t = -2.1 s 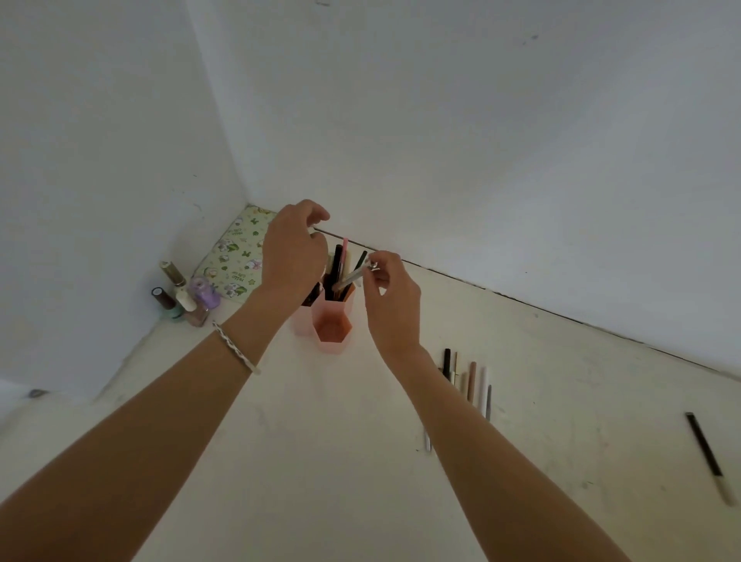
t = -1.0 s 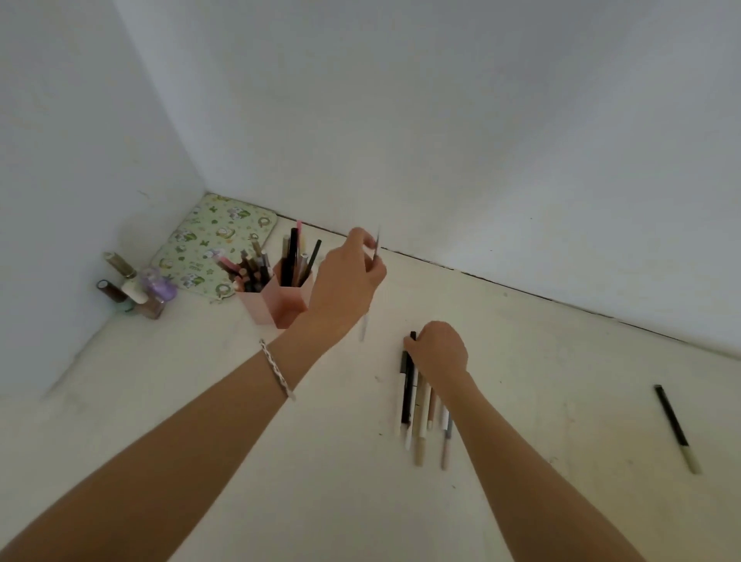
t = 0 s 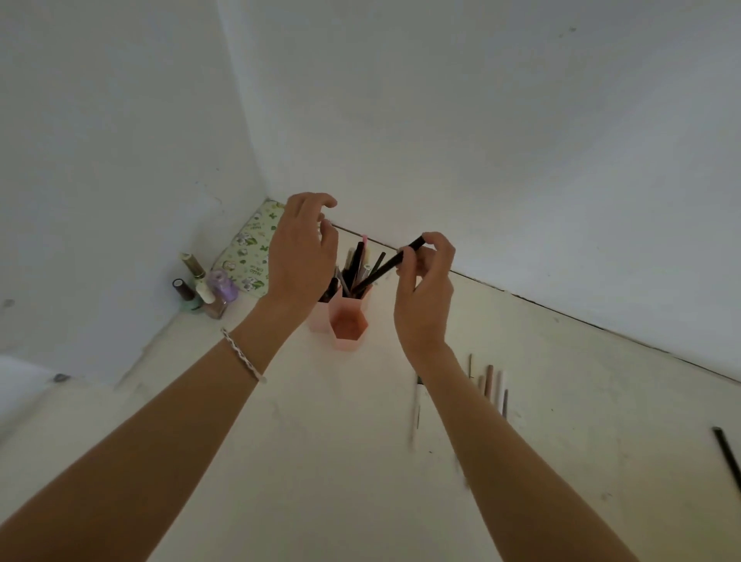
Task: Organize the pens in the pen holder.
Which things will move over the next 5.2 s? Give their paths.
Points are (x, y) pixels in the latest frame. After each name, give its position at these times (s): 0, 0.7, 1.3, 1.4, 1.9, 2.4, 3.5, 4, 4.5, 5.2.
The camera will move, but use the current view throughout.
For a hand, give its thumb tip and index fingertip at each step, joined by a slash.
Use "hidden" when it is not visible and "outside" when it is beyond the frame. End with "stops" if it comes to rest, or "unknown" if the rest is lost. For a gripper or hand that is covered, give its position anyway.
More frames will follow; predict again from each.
all-black pen: (388, 265) (346, 280) (346, 280) (346, 280) hidden hidden hidden hidden hidden hidden
white pen with dark cap: (417, 411) (416, 426) (449, 315) (433, 295) (363, 255) hidden hidden hidden hidden hidden
thin gold pen: (470, 366) (470, 366) (479, 406) (482, 382) (439, 270) (373, 279) hidden hidden hidden hidden
slim white pen: (470, 428) (470, 428) (470, 428) (470, 428) (470, 428) hidden (472, 346) (360, 246) (344, 280) hidden
gray pen with pink tip: (505, 404) (505, 404) (505, 404) (505, 404) (505, 404) (505, 404) (516, 446) (503, 319) (391, 268) hidden
left hand: (320, 221)/(333, 205) (428, 380)/(415, 350) (442, 298)/(447, 268) (427, 279)/(429, 247) (354, 241)/(357, 230) (339, 242)/(346, 224) (465, 344)/(472, 310) (356, 232)/(357, 202) (323, 212)/(330, 190) (478, 392)/(476, 379)
right hand: (410, 252)/(421, 239) (506, 310)/(495, 298) (477, 357)/(482, 373) (480, 336)/(485, 356) (467, 245)/(480, 233) (400, 274)/(396, 259) (509, 398)/(510, 405) (501, 287)/(516, 270) (394, 261)/(391, 246) (547, 339)/(538, 322)

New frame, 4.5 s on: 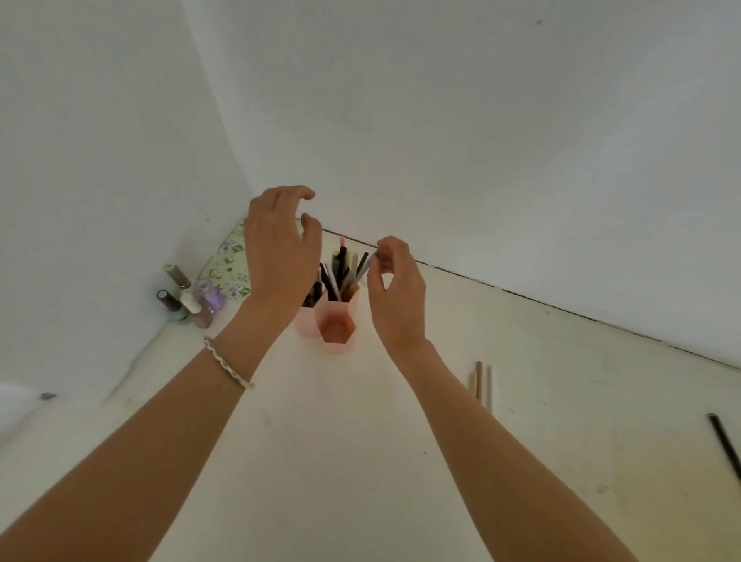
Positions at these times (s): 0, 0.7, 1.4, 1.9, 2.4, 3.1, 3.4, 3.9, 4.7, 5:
cream pen with beige ends: (472, 384) (475, 450) (460, 320) (375, 243) (331, 281) stops
white pen with thin band: (490, 388) (490, 388) (511, 414) (507, 332) (384, 268) (350, 290) stops
brown pencil: (479, 381) (479, 381) (479, 381) (479, 381) (479, 381) (501, 406) (510, 417) (572, 397) (523, 333) (439, 290)
black pen with cream cap: (727, 448) (727, 448) (727, 448) (727, 448) (727, 448) (727, 448) (727, 448) (727, 448) (542, 300) (461, 258)
left hand: (301, 217)/(308, 194) (471, 390)/(468, 376) (465, 300)/(462, 261) (370, 215)/(363, 181) (325, 229)/(324, 229) (451, 298)/(463, 284) (515, 356)/(512, 344) (568, 385)/(584, 349) (518, 318)/(527, 282) (434, 276)/(437, 238)
right hand: (377, 262)/(374, 248) (536, 334)/(526, 316) (520, 370)/(525, 363) (518, 310)/(524, 295) (401, 258)/(413, 249) (491, 323)/(483, 302) (576, 374)/(565, 358) (676, 429)/(667, 410) (547, 314)/(564, 267) (464, 271)/(477, 222)

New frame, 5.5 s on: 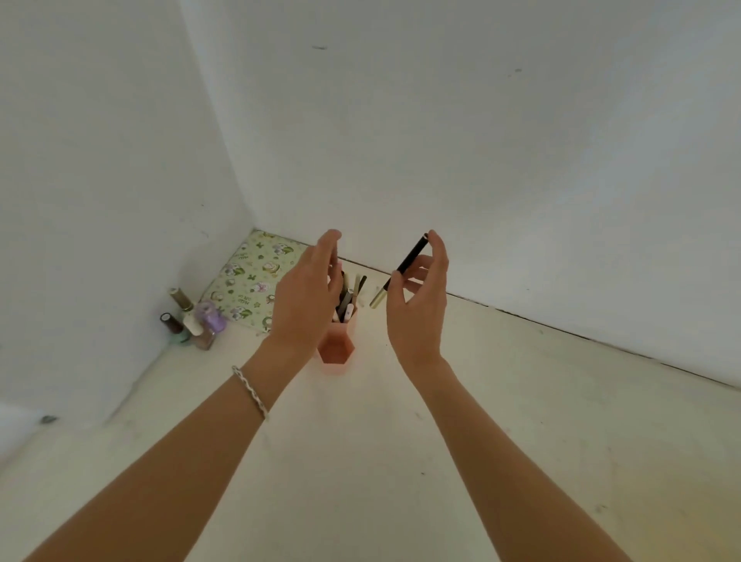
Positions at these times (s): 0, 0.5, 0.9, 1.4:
pink pen holder: (336, 344) (336, 344) (333, 341) (339, 283)
black pen with cream cap: (399, 271) (361, 279) (356, 293) hidden
left hand: (337, 262)/(338, 236) (310, 255)/(314, 240) (328, 319)/(311, 276) (332, 256)/(322, 219)
right hand: (400, 275)/(430, 234) (358, 285)/(372, 251) (314, 368)/(354, 298) (324, 305)/(358, 246)

